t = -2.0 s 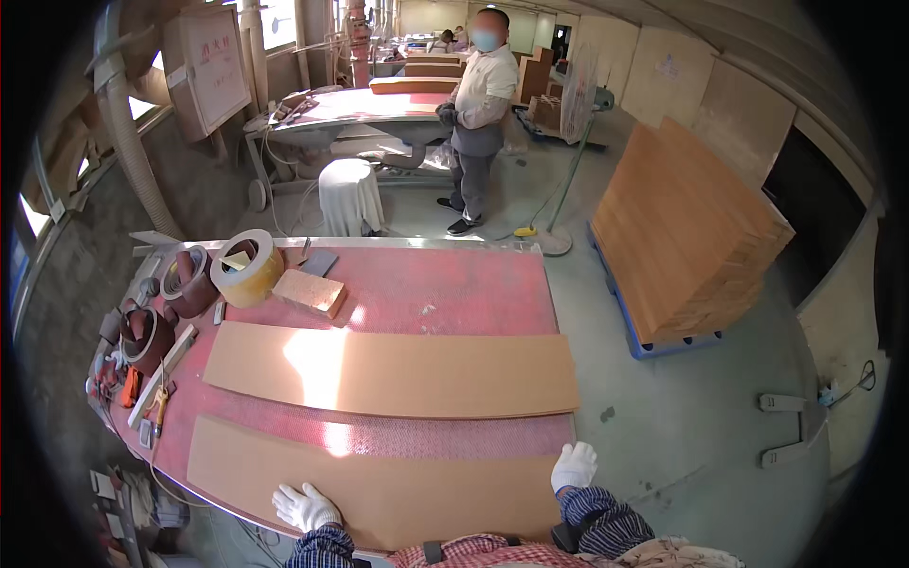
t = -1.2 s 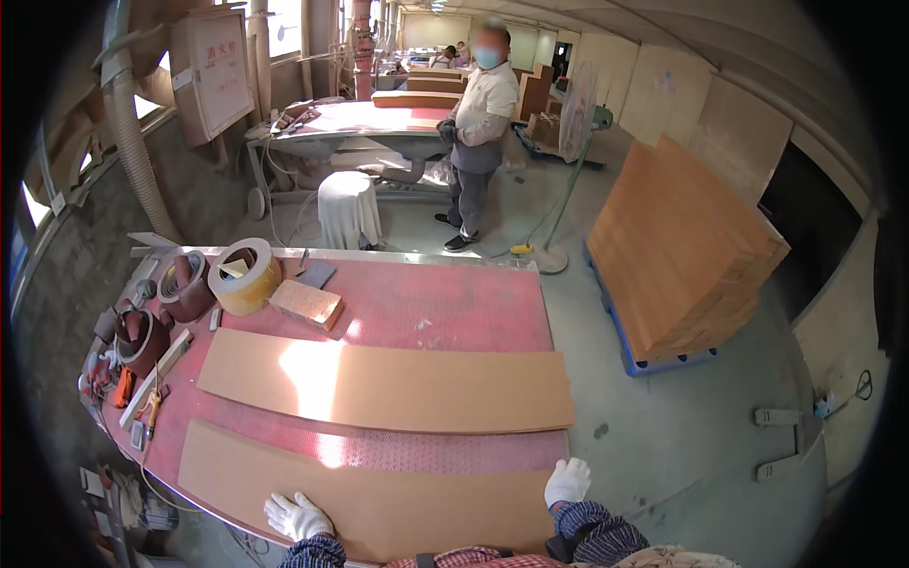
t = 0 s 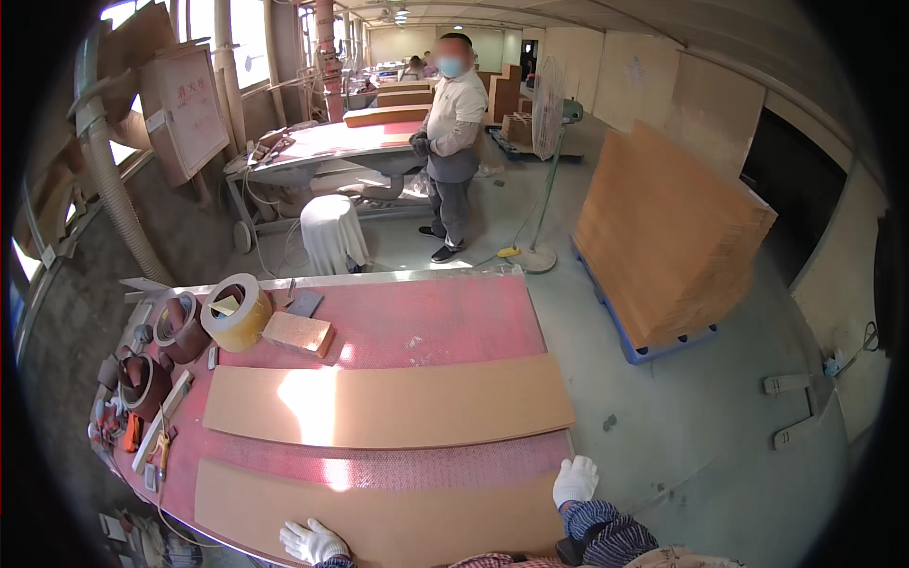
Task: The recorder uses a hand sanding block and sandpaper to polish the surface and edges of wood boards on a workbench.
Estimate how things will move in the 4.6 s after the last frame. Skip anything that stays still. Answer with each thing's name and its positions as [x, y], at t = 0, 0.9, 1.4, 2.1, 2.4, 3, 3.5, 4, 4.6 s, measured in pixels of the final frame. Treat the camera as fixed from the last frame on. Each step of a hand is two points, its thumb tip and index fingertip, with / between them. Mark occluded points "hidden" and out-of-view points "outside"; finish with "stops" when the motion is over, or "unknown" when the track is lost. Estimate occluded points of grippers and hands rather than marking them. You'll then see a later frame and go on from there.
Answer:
right hand: [567, 464]/[575, 467] [552, 424]/[561, 427] [561, 427]/[569, 427] [562, 430]/[572, 431] [562, 430]/[572, 431] [560, 437]/[569, 440] [560, 452]/[569, 454] [546, 438]/[554, 441] [556, 452]/[564, 455]

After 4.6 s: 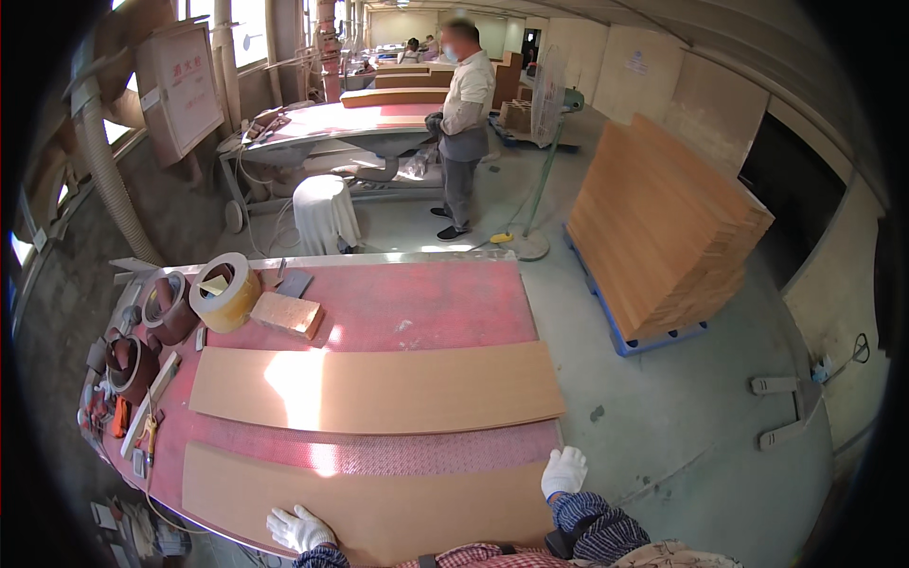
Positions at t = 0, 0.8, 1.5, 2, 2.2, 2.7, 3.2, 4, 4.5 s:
left hand: [297, 511]/[272, 513] [294, 497]/[270, 498] [292, 483]/[269, 484] stops
right hand: [555, 452]/[563, 455] [555, 448]/[563, 451] [558, 434]/[565, 437] stops

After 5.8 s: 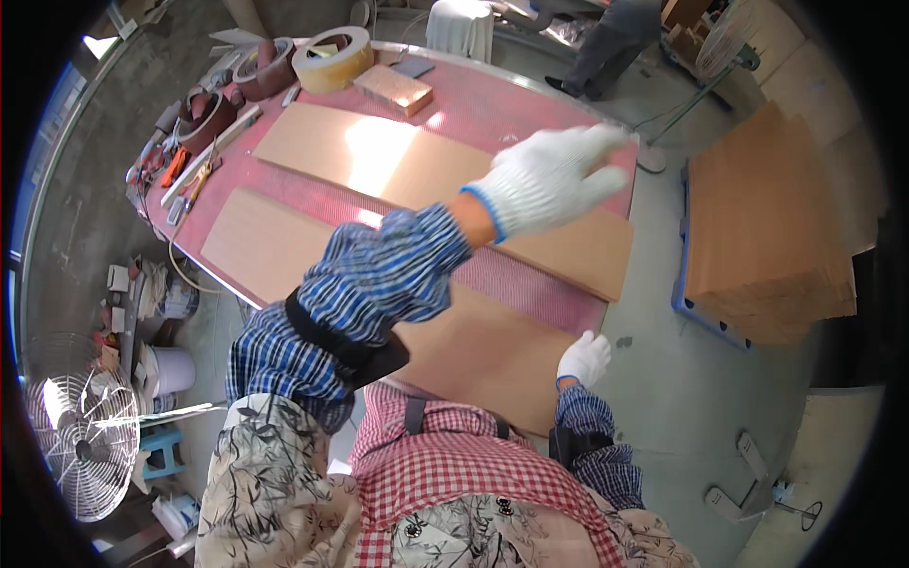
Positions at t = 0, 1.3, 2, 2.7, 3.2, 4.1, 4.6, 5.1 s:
small piece of sandpaper: hidden [587, 360] [565, 353] [607, 374] [585, 362] [434, 262] [314, 204] [263, 171]
left hand: [603, 180]/[594, 141] [440, 398]/[408, 369] [440, 396]/[403, 360] [439, 395]/[400, 356] [445, 396]/[402, 356] [498, 388]/[495, 372] [535, 406]/[536, 382] [555, 403]/[557, 384]
right hand: [588, 332]/[594, 340] [590, 366]/[591, 358] [566, 359]/[572, 352] [609, 381]/[613, 374] [586, 366]/[591, 359] [435, 267]/[446, 259] [314, 206]/[324, 196] [264, 176]/[271, 167]

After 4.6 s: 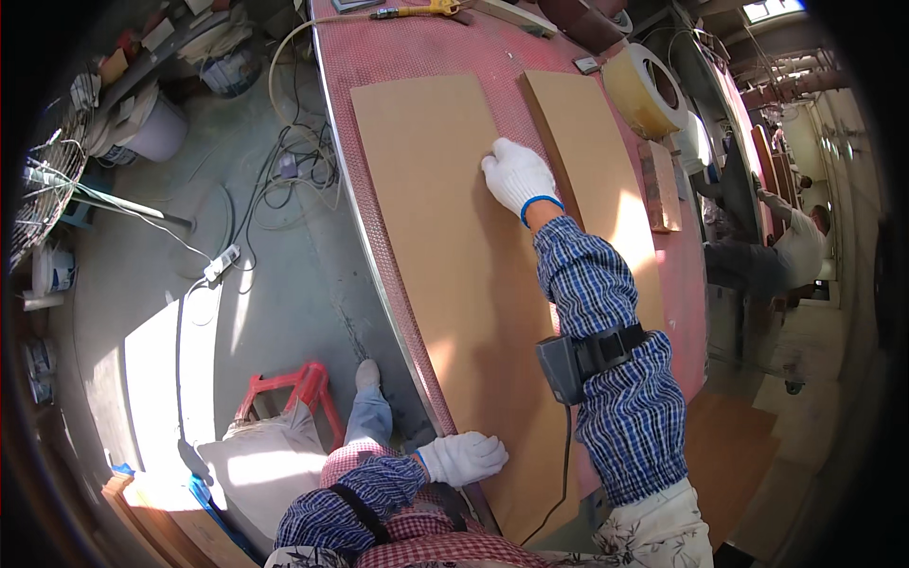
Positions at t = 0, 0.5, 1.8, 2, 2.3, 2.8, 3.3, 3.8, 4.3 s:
small piece of sandpaper: [489, 155] [471, 66] [544, 469] [532, 462] [526, 458] [529, 461] [525, 423] [520, 345] [491, 194]
left hand: [488, 469]/[505, 455] [499, 476]/[513, 465] [444, 356]/[454, 332] [436, 338]/[436, 306] [430, 334]/[430, 301] [429, 341]/[431, 309] [444, 356]/[446, 325] [480, 395]/[480, 362] [503, 428]/[503, 395]
right hand: [492, 160]/[501, 157] [469, 72]/[477, 70] [540, 475]/[544, 475] [531, 467]/[534, 466] [526, 464]/[530, 462] [527, 465]/[531, 464] [524, 429]/[529, 429] [521, 350]/[528, 351] [491, 201]/[499, 200]

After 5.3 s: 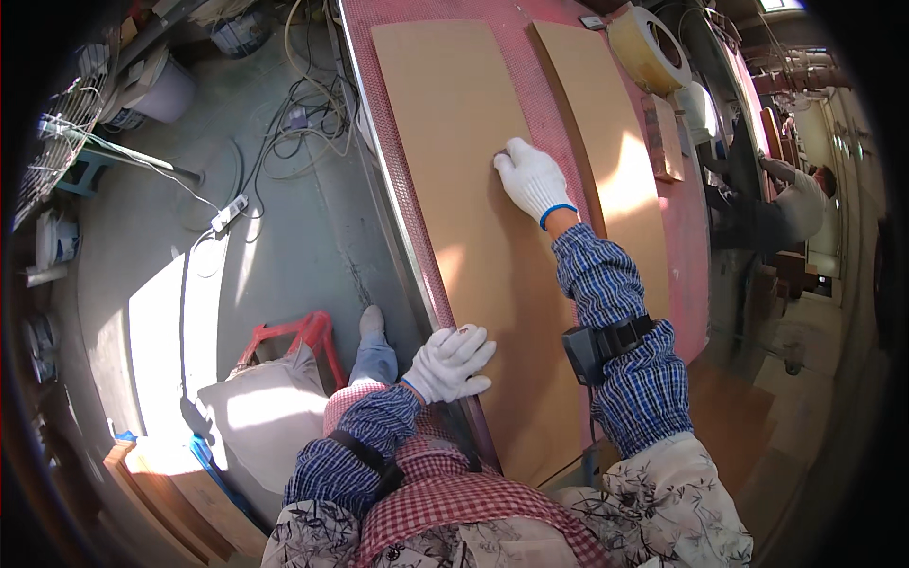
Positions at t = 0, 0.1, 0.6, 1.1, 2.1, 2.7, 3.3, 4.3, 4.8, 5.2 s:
small piece of sandpaper: [500, 153] [509, 194] [543, 422] [541, 463] [530, 408] [528, 432] stops
left hand: [486, 383]/[491, 347] [482, 378]/[487, 342] [455, 331]/[459, 295] [448, 365]/[452, 306] [455, 359]/[459, 301] [449, 357]/[462, 303] [452, 353]/[464, 300] [451, 356]/[461, 302] [458, 366]/[466, 314] [452, 360]/[464, 309]
right hand: [499, 156]/[511, 157] [508, 198]/[518, 198] [541, 427]/[547, 427] [537, 469]/[540, 467] [526, 415]/[529, 414] [523, 438]/[528, 437] stops

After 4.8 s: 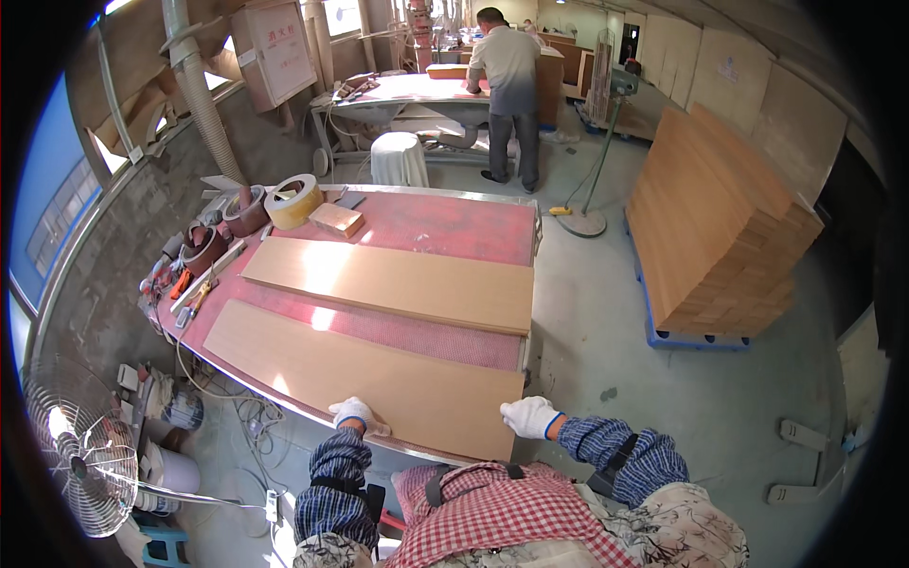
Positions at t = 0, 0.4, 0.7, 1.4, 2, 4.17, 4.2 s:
small piece of sandpaper: [504, 416] [505, 416] [505, 414] [508, 415] [506, 414] [297, 347] [291, 344]
left hand: [390, 434]/[369, 409] [388, 436]/[368, 409] [391, 434]/[367, 407] [393, 434]/[368, 407] [391, 431]/[363, 405] [297, 384]/[272, 379] [300, 383]/[274, 378]
right hand: [507, 422]/[514, 416] [507, 421]/[513, 416] [507, 420]/[514, 416] [509, 422]/[516, 417] [509, 419]/[515, 414] [296, 351]/[304, 346] [291, 346]/[299, 342]

